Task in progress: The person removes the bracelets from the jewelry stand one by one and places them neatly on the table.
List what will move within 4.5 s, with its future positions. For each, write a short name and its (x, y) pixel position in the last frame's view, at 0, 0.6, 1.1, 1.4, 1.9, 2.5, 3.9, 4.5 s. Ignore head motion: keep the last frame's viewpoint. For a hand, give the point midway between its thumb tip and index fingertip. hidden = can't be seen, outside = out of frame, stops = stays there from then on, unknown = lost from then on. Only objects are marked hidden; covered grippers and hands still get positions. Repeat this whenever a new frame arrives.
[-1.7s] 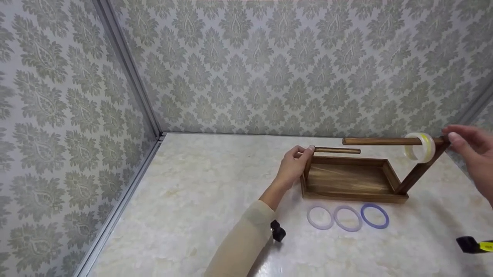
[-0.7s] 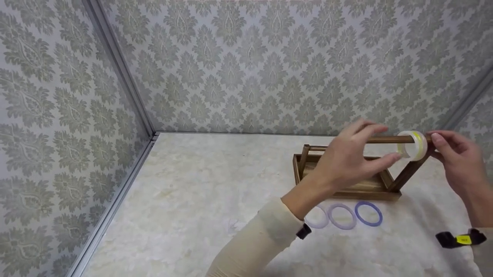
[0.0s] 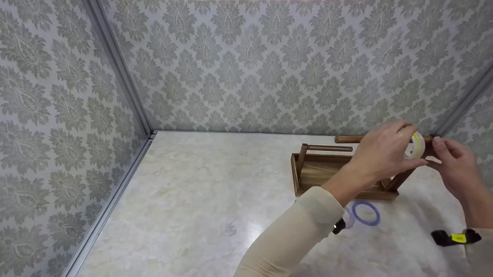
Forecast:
white bracelet: (409, 146) (411, 145) (409, 145) (408, 145) (407, 145) (383, 145) (316, 157) (310, 214)
left hand: (416, 145) (408, 147) (406, 144) (406, 145) (405, 147) (383, 142) (312, 157) (304, 213)

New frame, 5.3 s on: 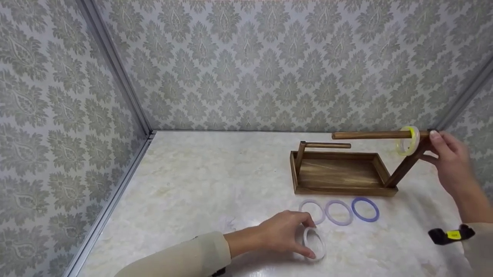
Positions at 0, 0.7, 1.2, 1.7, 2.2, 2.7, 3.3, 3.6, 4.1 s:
left hand: (310, 240) (310, 240) (312, 241) (311, 239) (311, 235) (312, 236) (340, 205) (366, 179) (416, 144)

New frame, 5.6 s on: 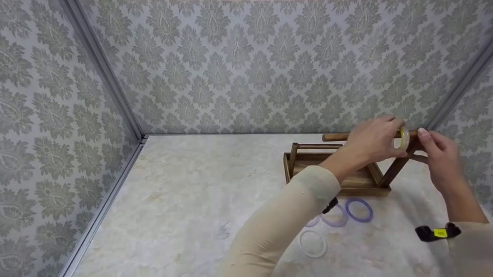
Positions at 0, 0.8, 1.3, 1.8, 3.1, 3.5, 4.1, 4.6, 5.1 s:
yellow bracelet: (401, 140) (401, 140) (393, 139) (367, 140) (310, 157) (316, 180) (339, 224) (344, 243) (344, 244)
left hand: (401, 140) (398, 141) (393, 140) (368, 138) (306, 156) (313, 179) (336, 221) (341, 237) (339, 240)

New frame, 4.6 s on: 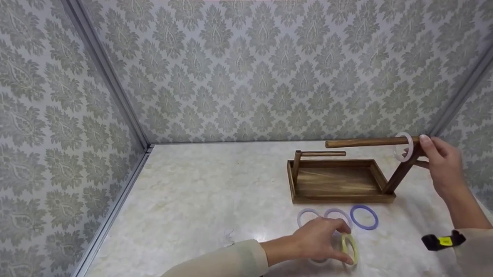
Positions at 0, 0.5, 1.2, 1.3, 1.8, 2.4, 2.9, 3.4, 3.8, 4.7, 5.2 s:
left hand: (347, 245) (345, 247) (343, 247) (342, 246) (342, 247) (342, 247) (343, 247) (354, 240) (385, 207) (416, 143) (414, 139)

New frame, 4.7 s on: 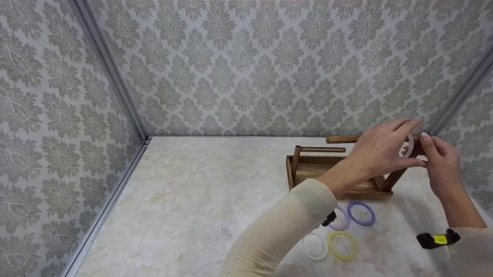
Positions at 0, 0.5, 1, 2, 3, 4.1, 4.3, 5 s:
pale pink bracelet: (405, 145) (405, 145) (406, 145) (405, 146) (378, 145) (332, 145) (323, 147) (314, 176)
left hand: (416, 141) (415, 137) (412, 140) (406, 145) (378, 148) (334, 142) (324, 145) (315, 176)

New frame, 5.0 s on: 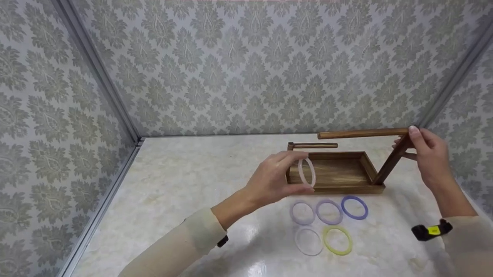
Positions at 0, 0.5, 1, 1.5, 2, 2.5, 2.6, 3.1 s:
pale pink bracelet: (307, 172) (328, 212) (357, 223) (365, 227) (366, 232) (365, 233) (365, 234) hidden
left hand: (307, 172) (327, 208) (356, 218) (367, 221) (367, 226) stops

